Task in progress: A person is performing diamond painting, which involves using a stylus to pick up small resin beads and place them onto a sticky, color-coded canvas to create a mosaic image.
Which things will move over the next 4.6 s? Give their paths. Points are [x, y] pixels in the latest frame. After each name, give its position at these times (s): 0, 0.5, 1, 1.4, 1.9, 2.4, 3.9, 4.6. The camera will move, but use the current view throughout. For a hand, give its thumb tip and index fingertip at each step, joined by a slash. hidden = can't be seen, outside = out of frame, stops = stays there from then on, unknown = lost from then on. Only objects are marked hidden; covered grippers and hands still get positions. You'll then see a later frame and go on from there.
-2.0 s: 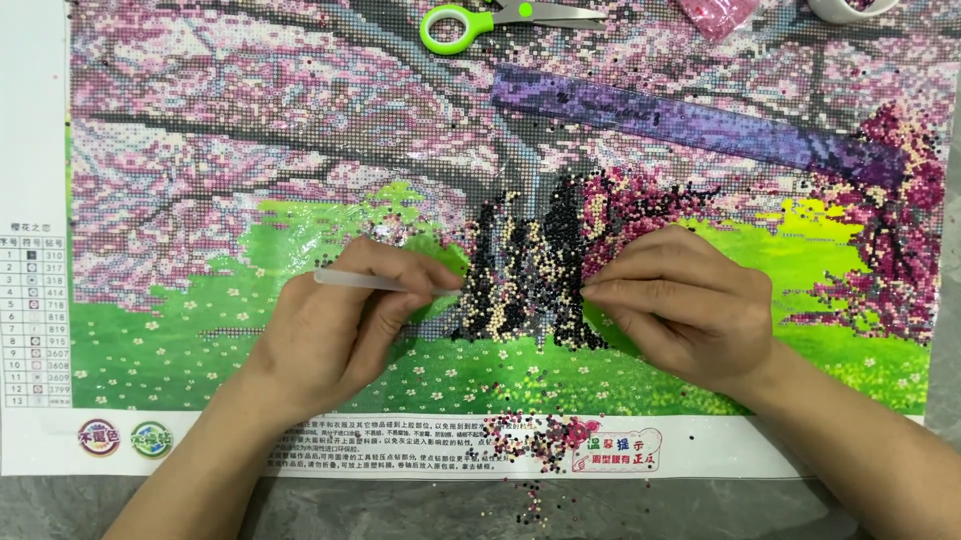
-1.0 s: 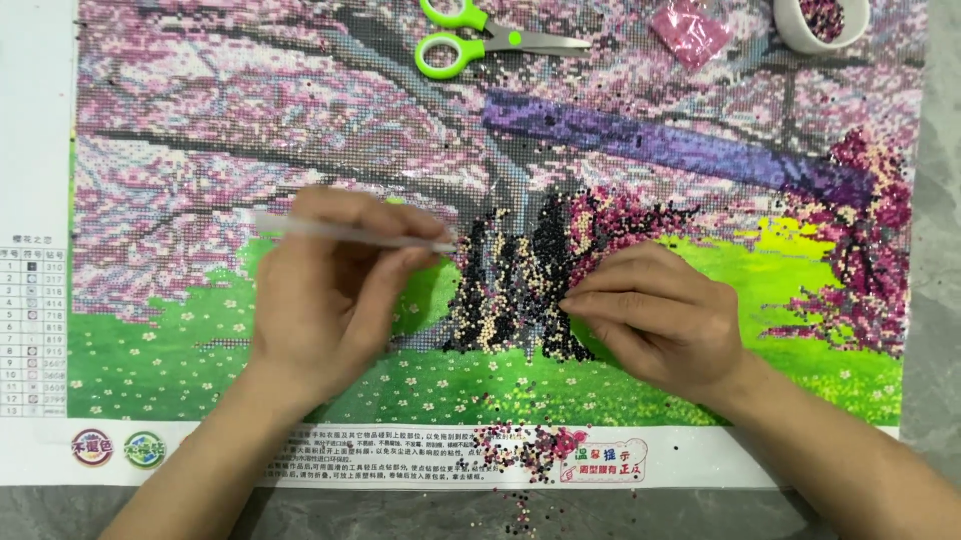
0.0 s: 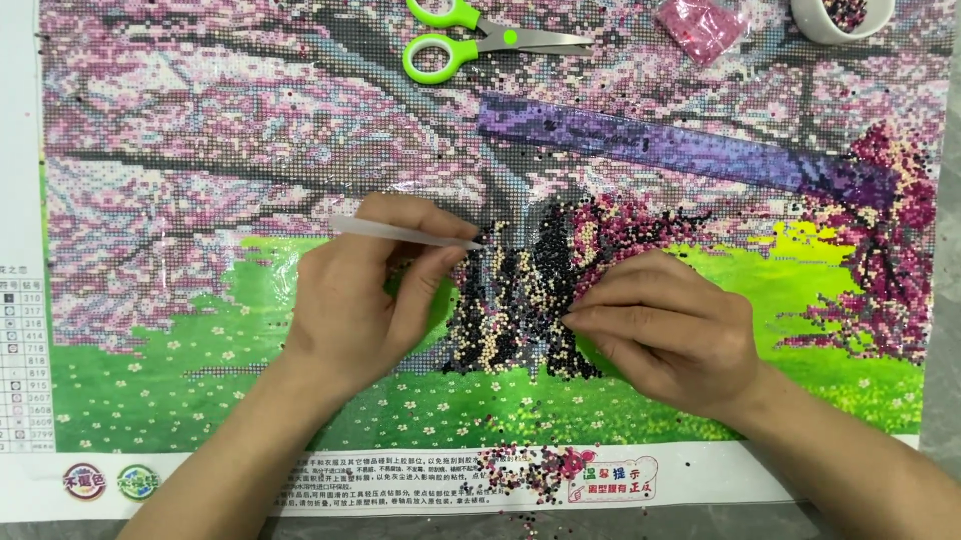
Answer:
translucent white stylus pen: [405, 234] [433, 235] [439, 236] [446, 237] [448, 243] [447, 239] [479, 445] [447, 318]
left hand: [456, 248]/[452, 230] [471, 248]/[472, 231] [477, 246]/[475, 225] [482, 245]/[481, 224] [482, 249]/[484, 230] [481, 248]/[480, 227] [506, 409]/[544, 408] [501, 345]/[473, 324]
right hand: [577, 330]/[569, 323] [576, 330]/[567, 323] [575, 331]/[568, 323] [574, 331]/[568, 321] [574, 330]/[568, 322] [575, 330]/[569, 323] [574, 374]/[580, 335] [568, 378]/[583, 329]

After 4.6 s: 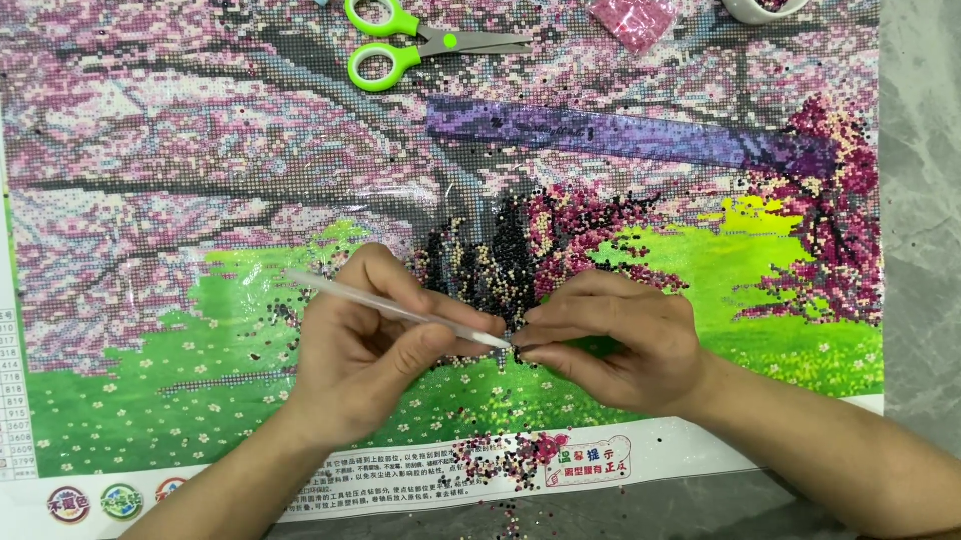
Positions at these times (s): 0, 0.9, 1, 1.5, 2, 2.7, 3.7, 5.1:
translucent white stylus pen: [398, 310] [439, 364] [438, 360] [357, 281] [453, 281] [462, 296] [423, 276] [490, 247]
left hand: [451, 333]/[425, 315] [495, 369]/[479, 359] [495, 368]/[477, 357] [412, 283]/[413, 285] [475, 291]/[451, 272] [484, 300]/[443, 296] [432, 260]/[437, 254] [442, 191]/[431, 246]
right hand: [525, 361]/[534, 312] [535, 357]/[540, 315] [533, 357]/[537, 315] [519, 362]/[519, 322] [516, 360]/[516, 321] [513, 359]/[513, 322] [513, 364]/[512, 319] [521, 357]/[520, 322]

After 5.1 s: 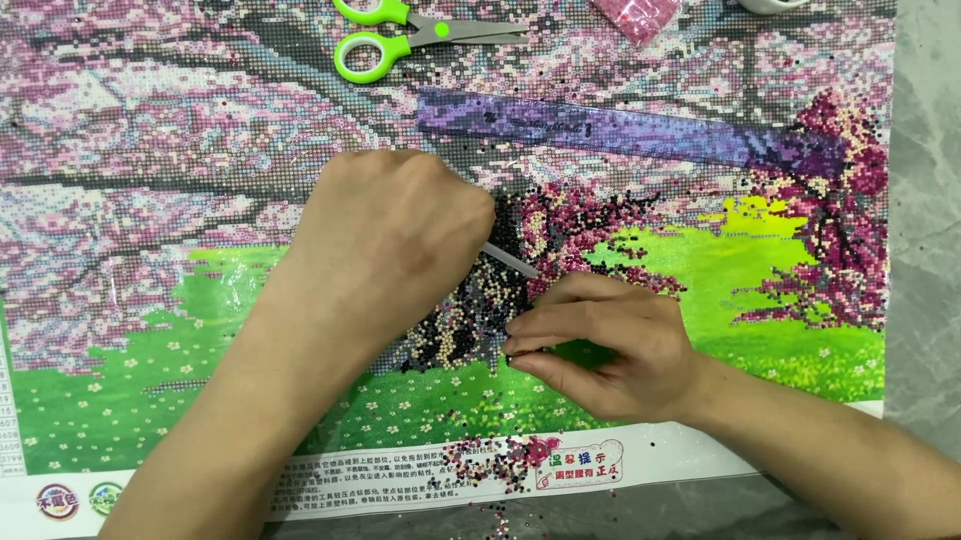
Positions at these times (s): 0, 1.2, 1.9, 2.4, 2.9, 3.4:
translucent white stylus pen: [483, 247] [504, 242] [481, 191] [470, 170] [461, 165] [427, 181]
left hand: [434, 189]/[423, 247] [483, 211]/[458, 236] [447, 167]/[444, 182] [435, 154]/[431, 164] [440, 164]/[432, 151] [385, 198]/[377, 177]
right hand: [513, 364]/[512, 329] [514, 363]/[512, 330] [516, 363]/[515, 324] [525, 341]/[514, 330] [503, 238]/[521, 173] [459, 194]/[460, 180]

